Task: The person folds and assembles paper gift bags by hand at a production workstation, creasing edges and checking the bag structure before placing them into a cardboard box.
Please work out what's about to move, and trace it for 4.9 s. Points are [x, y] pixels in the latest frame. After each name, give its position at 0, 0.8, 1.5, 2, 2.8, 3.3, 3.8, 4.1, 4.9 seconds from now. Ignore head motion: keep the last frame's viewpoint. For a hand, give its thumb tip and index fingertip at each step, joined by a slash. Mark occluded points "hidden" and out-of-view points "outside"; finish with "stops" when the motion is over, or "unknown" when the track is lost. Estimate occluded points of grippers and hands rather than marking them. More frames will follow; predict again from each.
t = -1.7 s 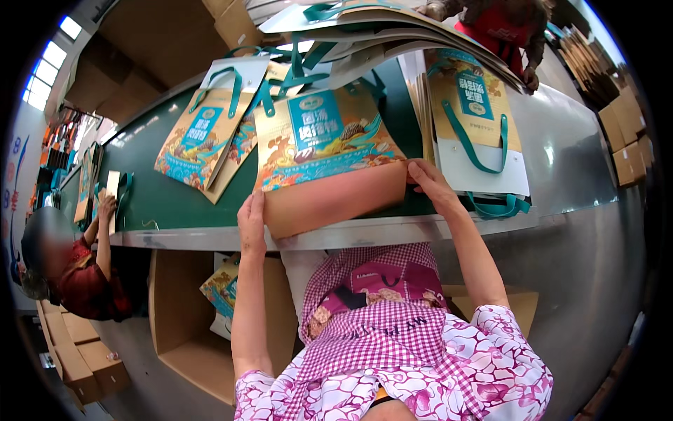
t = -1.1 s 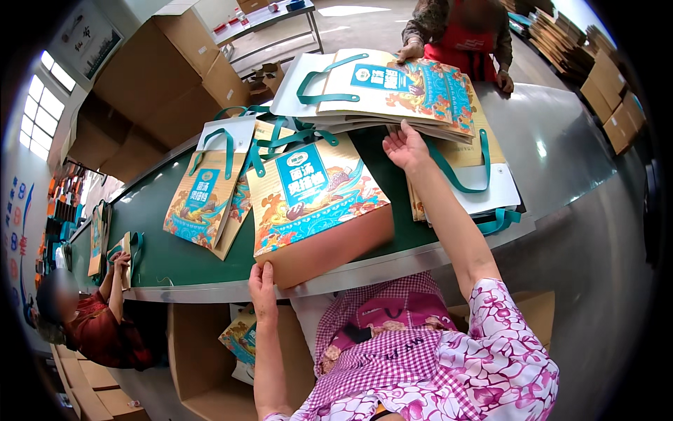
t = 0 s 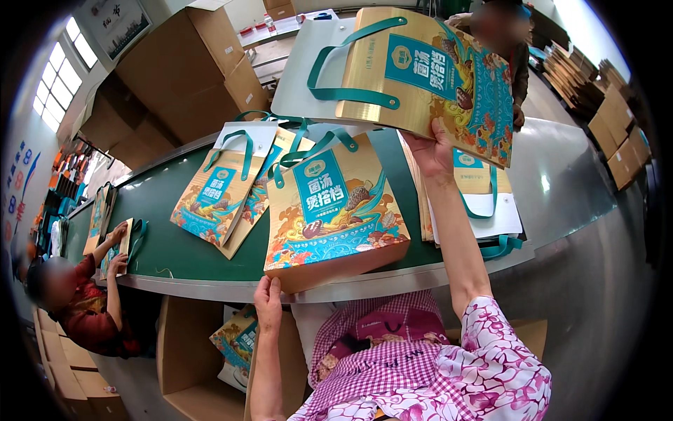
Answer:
stack of flat gold and teal gift bags: [405, 79] [288, 112] [234, 222] [227, 219] [184, 398] [198, 394] [234, 351] stops
gold and teal paper gift bag: [332, 210] [333, 211] [333, 211] [333, 211] [333, 211] [333, 211] [333, 211] [333, 211] [320, 229]
left hand: [276, 277]/[282, 276] [281, 307]/[247, 289] [240, 290]/[206, 260] [324, 347]/[303, 320] outside/[219, 416] [212, 402]/[211, 395] [239, 363]/[244, 359] [242, 331]/[242, 322] [245, 273]/[251, 270]
right hand: [436, 117]/[426, 106] [383, 165]/[357, 142] [321, 250]/[297, 234] [307, 246]/[282, 226] outside/[221, 420] [292, 361]/[289, 362] [314, 333]/[306, 334] [339, 281]/[327, 279] [392, 242]/[377, 239]

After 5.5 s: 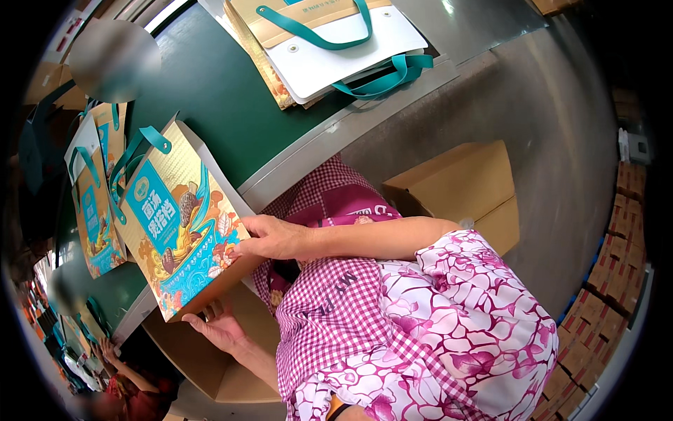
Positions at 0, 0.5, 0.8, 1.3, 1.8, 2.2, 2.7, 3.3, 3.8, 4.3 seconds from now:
gold and teal paper gift bag: [181, 223] [192, 229] [205, 238] [195, 255] [224, 289] [223, 296] [227, 295] [227, 295] hidden hidden
gold and teal paper gift bag: [93, 210] [93, 210] [93, 210] [93, 210] [93, 210] [93, 210] [93, 210] [93, 210] [120, 138] [244, 112]
left hand: [184, 317]/[186, 302] [194, 300]/[191, 292] [190, 303]/[186, 289] [221, 315]/[216, 305] [251, 347]/[247, 347] [248, 339]/[245, 340] [231, 292]/[226, 294] [169, 193]/[161, 190] [134, 178]/[134, 182] [351, 156]/[351, 137]
right hand: [234, 251]/[224, 243] [249, 225]/[246, 234] [237, 193]/[230, 195] [230, 267]/[236, 273] [272, 274]/[269, 275] [214, 222]/[207, 225] [168, 236]/[117, 210] [359, 13]/outside outside [293, 87]/[285, 77]

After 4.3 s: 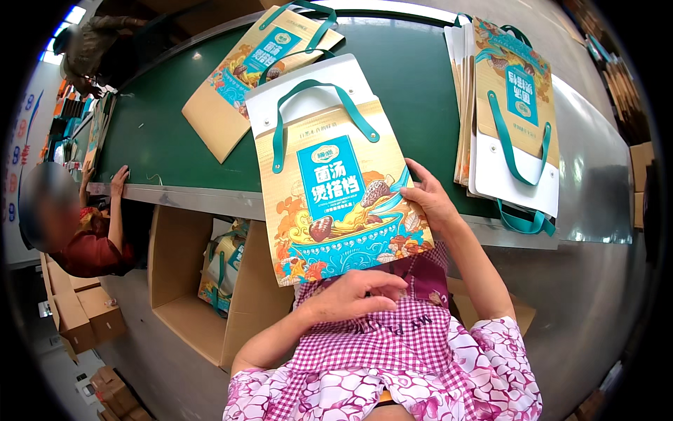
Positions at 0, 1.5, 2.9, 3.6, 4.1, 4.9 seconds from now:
gold and teal paper gift bag: [334, 184] [349, 200] [349, 215] [364, 236] [377, 238] [346, 262]
left hand: [391, 303]/[406, 284] [271, 167]/[265, 151] [276, 223]/[273, 202] [312, 205]/[297, 172] [383, 222]/[373, 212] [349, 320]/[321, 314]
right hand: [399, 187]/[401, 164] [419, 137]/[422, 126] [454, 184]/[451, 164] [443, 193]/[445, 184] [431, 210]/[426, 203] [469, 319]/[453, 300]

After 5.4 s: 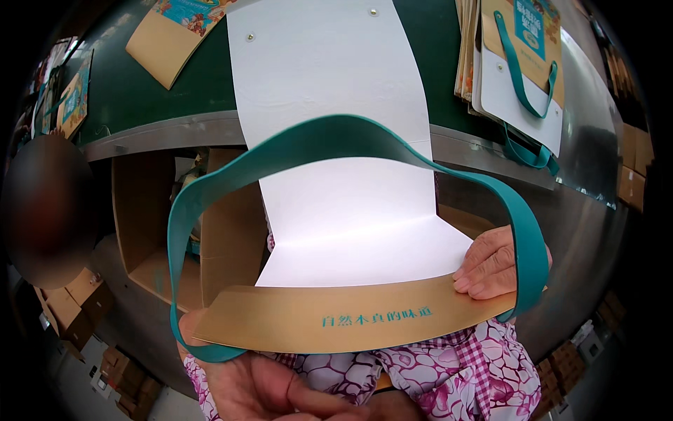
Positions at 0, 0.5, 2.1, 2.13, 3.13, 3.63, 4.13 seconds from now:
gold and teal paper gift bag: [352, 247] [354, 247] [311, 49] [311, 48] [297, 47] [298, 48] [313, 58]
left hand: outside [261, 183]/[287, 169] [255, 164]/[225, 145] [255, 163]/[225, 144] [255, 156]/[226, 144] [227, 159]/[215, 126] [234, 143]/[209, 103]
right hand: [490, 307]/[475, 290] [501, 315]/[497, 304] [334, 116]/[311, 70] [334, 134]/[310, 91] [397, 144]/[403, 98] [418, 122]/[418, 77] [432, 159]/[419, 130]

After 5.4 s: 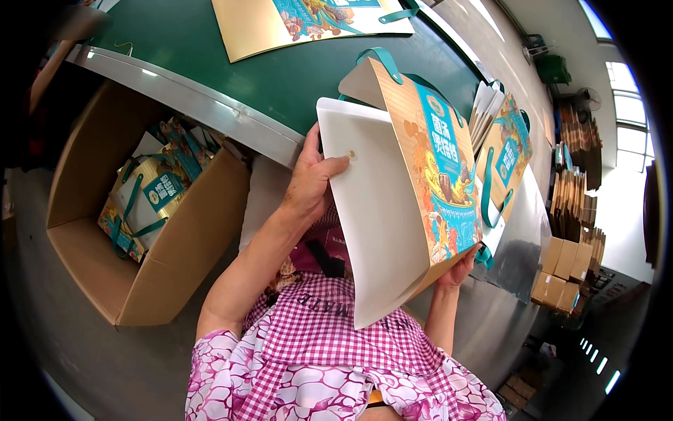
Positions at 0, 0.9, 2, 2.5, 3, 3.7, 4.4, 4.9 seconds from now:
gold and teal paper gift bag: [421, 189] [318, 151] [134, 187] stops
gold and teal paper gift bag: [313, 13] [313, 13] [313, 13] [336, 2] [373, 115] [377, 148] [421, 130] [460, 147]
left hand: [350, 160]/[338, 120] [249, 213]/[228, 144] [215, 63]/[202, 56] [248, 41]/[243, 48] [371, 260]/[376, 259] [330, 45]/[321, 38] [356, 40]/[362, 29] [350, 131]/[357, 124]
right hand: [479, 244]/[467, 221] [464, 212]/[463, 181] [399, 171]/[383, 158] [404, 143]/[386, 134] [418, 164]/[417, 144] [444, 130]/[445, 123] [470, 133]/[470, 127] [506, 213]/[486, 193]

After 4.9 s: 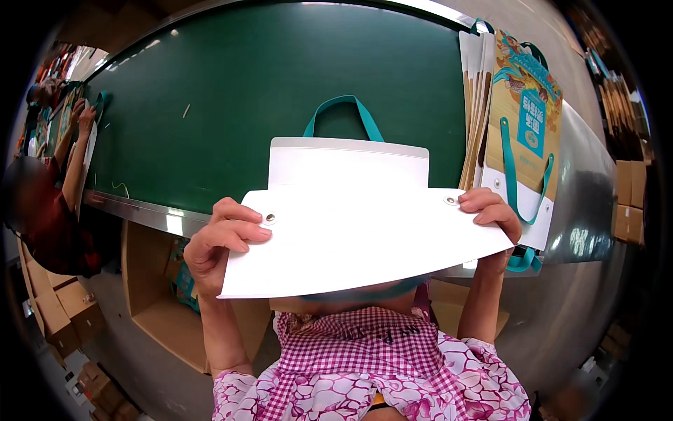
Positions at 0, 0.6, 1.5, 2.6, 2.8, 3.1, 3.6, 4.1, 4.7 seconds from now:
gold and teal paper gift bag: [352, 232] [341, 249] [346, 216] [359, 221] [360, 224] [366, 230] [366, 225] [358, 225] [356, 234]
left hand: [254, 246]/[246, 248] [258, 262]/[245, 238] [241, 125]/[220, 98] [284, 200]/[268, 133] [277, 194]/[270, 135] [271, 180]/[270, 126] [269, 171]/[271, 126] [278, 164]/[281, 130] [275, 162]/[269, 153]
right hand: [497, 253]/[476, 219] [522, 254]/[480, 217] [486, 134]/[474, 131] [483, 152]/[490, 112] [476, 152]/[480, 111] [460, 186]/[455, 147] [459, 168]/[444, 148] [452, 155]/[439, 140] [443, 165]/[435, 160]

